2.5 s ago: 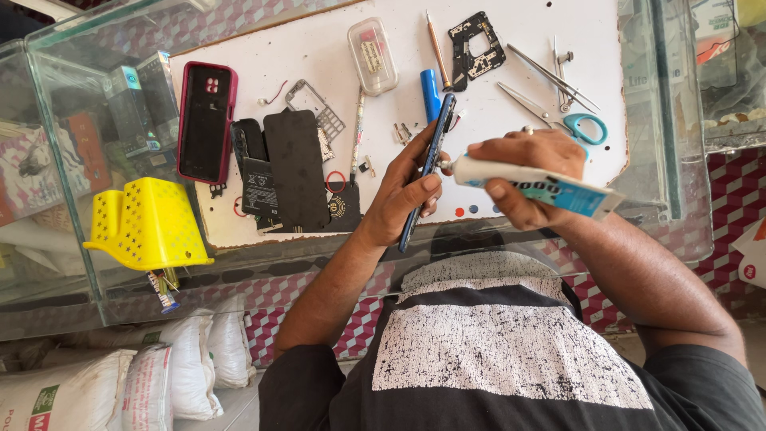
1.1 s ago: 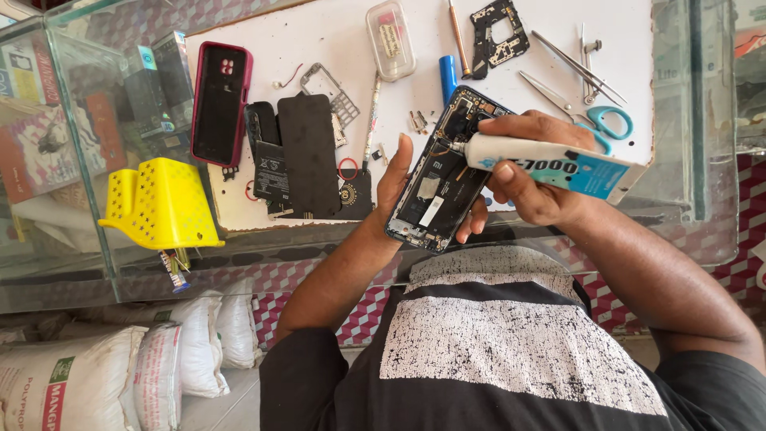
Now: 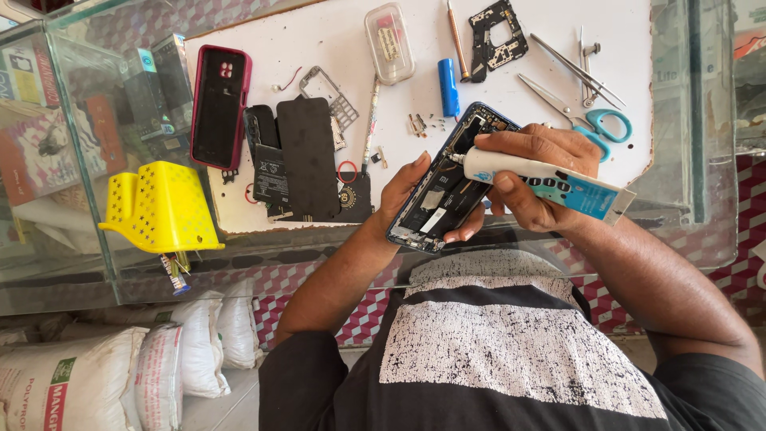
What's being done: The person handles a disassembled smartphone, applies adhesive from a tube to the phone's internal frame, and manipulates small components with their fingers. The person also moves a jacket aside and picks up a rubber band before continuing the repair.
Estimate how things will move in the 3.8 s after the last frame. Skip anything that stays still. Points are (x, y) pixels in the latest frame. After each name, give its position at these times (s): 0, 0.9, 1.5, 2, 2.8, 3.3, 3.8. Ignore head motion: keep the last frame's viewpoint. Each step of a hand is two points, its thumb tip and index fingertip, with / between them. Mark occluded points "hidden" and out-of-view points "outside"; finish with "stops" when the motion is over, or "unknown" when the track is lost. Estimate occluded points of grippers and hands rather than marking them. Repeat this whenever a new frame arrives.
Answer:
white and blue T-7000 glue tube: (545, 183) (543, 181) (541, 185) (540, 186) (532, 194) (534, 192) (702, 81)
left hand: (422, 151)/(487, 176) (423, 153)/(483, 179) (420, 152)/(486, 178) (422, 154)/(487, 182) (425, 153)/(486, 186) (425, 152)/(484, 185) (419, 147)/(499, 154)
right hand: (497, 168)/(487, 135) (494, 165)/(487, 134) (494, 169)/(483, 141) (490, 171)/(479, 142) (483, 180)/(472, 151) (486, 178)/(477, 151) (678, 90)/(662, 53)

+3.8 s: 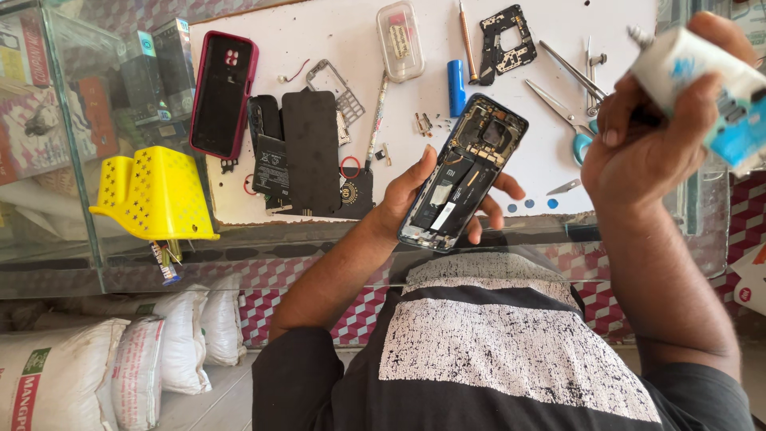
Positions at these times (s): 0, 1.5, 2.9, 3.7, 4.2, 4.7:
white and blue T-7000 glue tube: (709, 91) (538, 186) (634, 122) (661, 95) (698, 61) (680, 68)
left hand: (427, 144)/(505, 154) (433, 141)/(488, 154) (443, 159)/(507, 162) (408, 159)/(501, 154) (471, 248)/(497, 155) (452, 175)/(504, 139)
right hand: (686, 99)/(670, 62) (487, 172)/(482, 145) (604, 114)/(570, 105) (642, 86)/(608, 74) (651, 63)/(671, 21) (636, 69)/(642, 37)

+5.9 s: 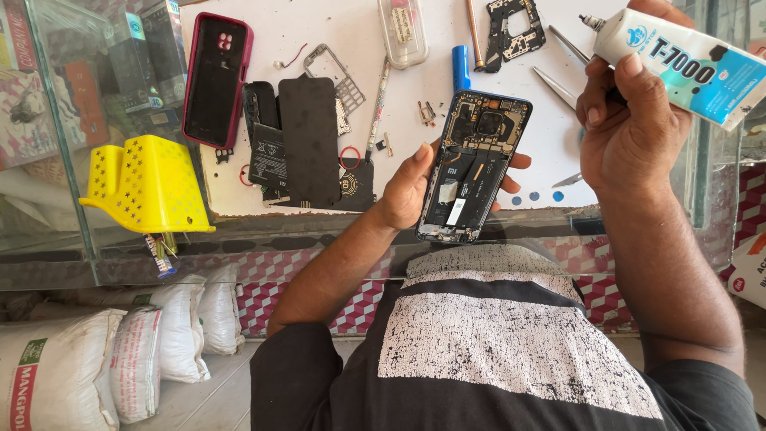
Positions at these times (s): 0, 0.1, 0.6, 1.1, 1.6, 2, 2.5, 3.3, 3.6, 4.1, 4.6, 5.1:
white and blue T-7000 glue tube: (680, 66) (679, 66) (678, 67) (676, 68) (665, 68) (668, 69) (670, 70) (667, 70) (665, 70) (655, 71) (678, 90) (591, 146)
left hand: (425, 144)/(502, 133) (430, 152)/(499, 125) (441, 164)/(502, 125) (441, 170)/(502, 125) (445, 148)/(501, 119) (445, 146)/(505, 132) (445, 164)/(497, 121) (446, 149)/(505, 132) (447, 158)/(503, 132) (451, 169)/(507, 132) (417, 141)/(502, 119) (448, 150)/(509, 122)
right hand: (634, 64)/(636, 38) (634, 64)/(636, 38) (633, 65)/(636, 39) (631, 65)/(635, 38) (625, 64)/(630, 35) (628, 66)/(633, 31) (631, 64)/(636, 35) (632, 65)/(636, 38) (633, 64)/(637, 38) (622, 65)/(627, 29) (653, 93)/(650, 63) (584, 138)/(578, 108)

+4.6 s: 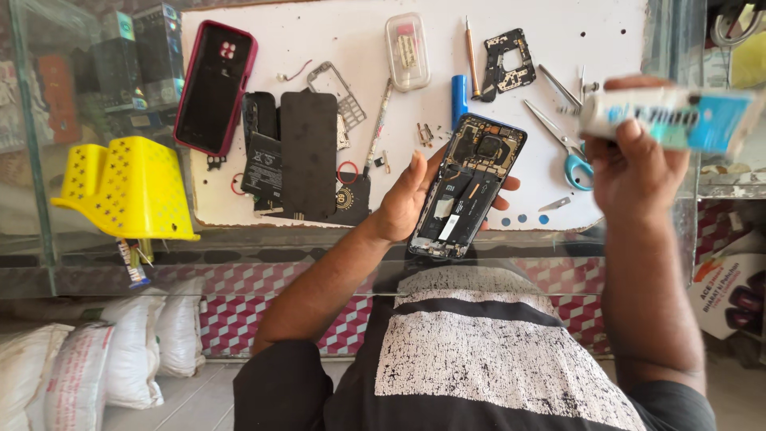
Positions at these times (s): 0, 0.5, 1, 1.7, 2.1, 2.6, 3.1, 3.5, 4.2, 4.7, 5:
disassembled blue smartphone: (467, 187) (466, 190) (470, 190) (457, 188) (444, 188) (447, 206) (446, 223) stops
white and blue T-7000 glue tube: (668, 119) (603, 164) (651, 137) (565, 152) (545, 155) (509, 129) stops
left hand: (414, 156)/(492, 139) (441, 166)/(498, 142) (436, 166)/(495, 143) (431, 166)/(487, 136) (417, 177)/(472, 139) (425, 203)/(481, 152) (444, 203)/(486, 177) (444, 202)/(485, 174) (442, 219)/(484, 178) (444, 201)/(486, 178) (449, 197)/(484, 194)
right hand: (625, 123)/(621, 98) (567, 160)/(560, 133) (599, 139)/(613, 100) (564, 178)/(567, 192) (546, 177)/(563, 180) (539, 168)/(536, 153) (471, 192)/(445, 174) (468, 195)/(446, 179) (458, 196)/(452, 183) (459, 202)/(449, 186) (468, 198)/(452, 183)

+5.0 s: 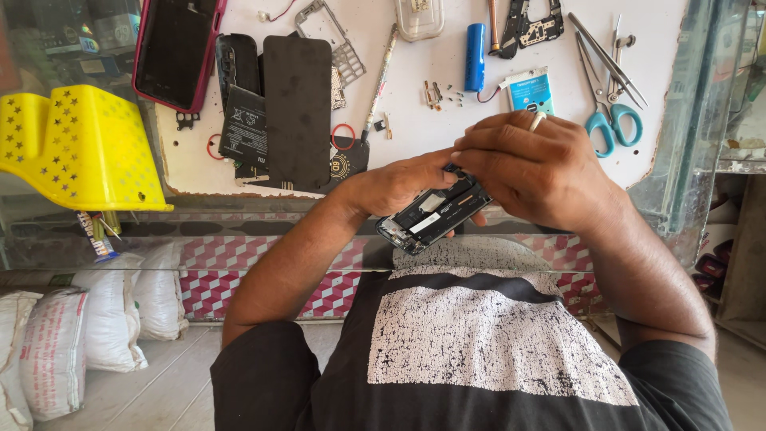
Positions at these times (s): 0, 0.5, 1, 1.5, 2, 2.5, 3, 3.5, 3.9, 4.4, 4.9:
disassembled blue smartphone: (445, 200) (449, 198) (449, 197) (449, 198) (448, 198) (450, 195) (449, 190) (452, 186) (439, 119) (414, 99) (437, 108)
left hand: (452, 169)/(486, 167) (454, 175)/(490, 170) (453, 176)/(491, 167) (453, 184)/(491, 172) (458, 182)/(491, 175) (460, 194)/(484, 180) (455, 209)/(486, 168) (457, 217)/(483, 168) (457, 180)/(449, 70) (459, 159)/(391, 41) (476, 215)/(380, 57)
right hand: (476, 171)/(461, 154) (466, 162)/(463, 147) (464, 164)/(464, 148) (469, 163)/(466, 149) (467, 169)/(465, 152) (468, 163)/(465, 152) (470, 157)/(465, 144) (465, 161)/(465, 133) (510, 112)/(543, 62) (468, 152)/(483, 92) (466, 170)/(467, 124)

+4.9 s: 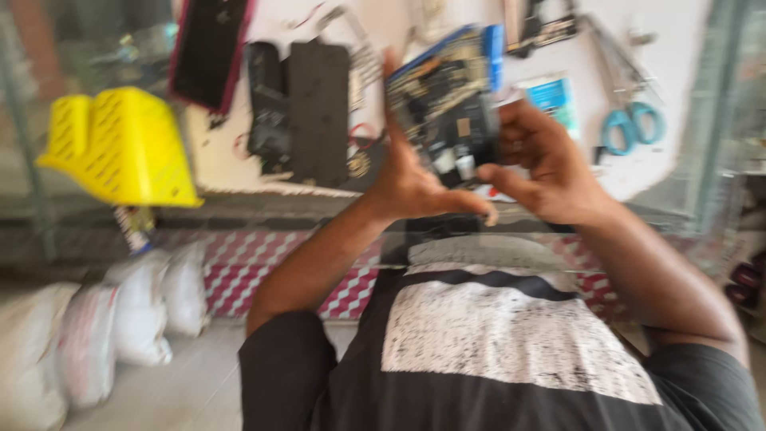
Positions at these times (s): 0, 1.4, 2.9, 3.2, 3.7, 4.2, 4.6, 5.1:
disassembled blue smartphone: (445, 108) (487, 106) (493, 106) (491, 104) (505, 89) (506, 91) (506, 92) (500, 94)
left hand: (484, 212)/(389, 59) (447, 140)/(450, 92) (445, 128)/(456, 93) (448, 127)/(458, 86) (439, 134)/(421, 129) (441, 135)/(432, 127) (440, 126)/(427, 116) (430, 113)/(436, 103)
right hand: (475, 168)/(474, 123) (495, 150)/(502, 109) (495, 150)/(508, 106) (494, 148)/(505, 103) (505, 138)/(519, 93) (508, 135)/(519, 95) (507, 136)/(521, 94) (502, 139)/(516, 97)

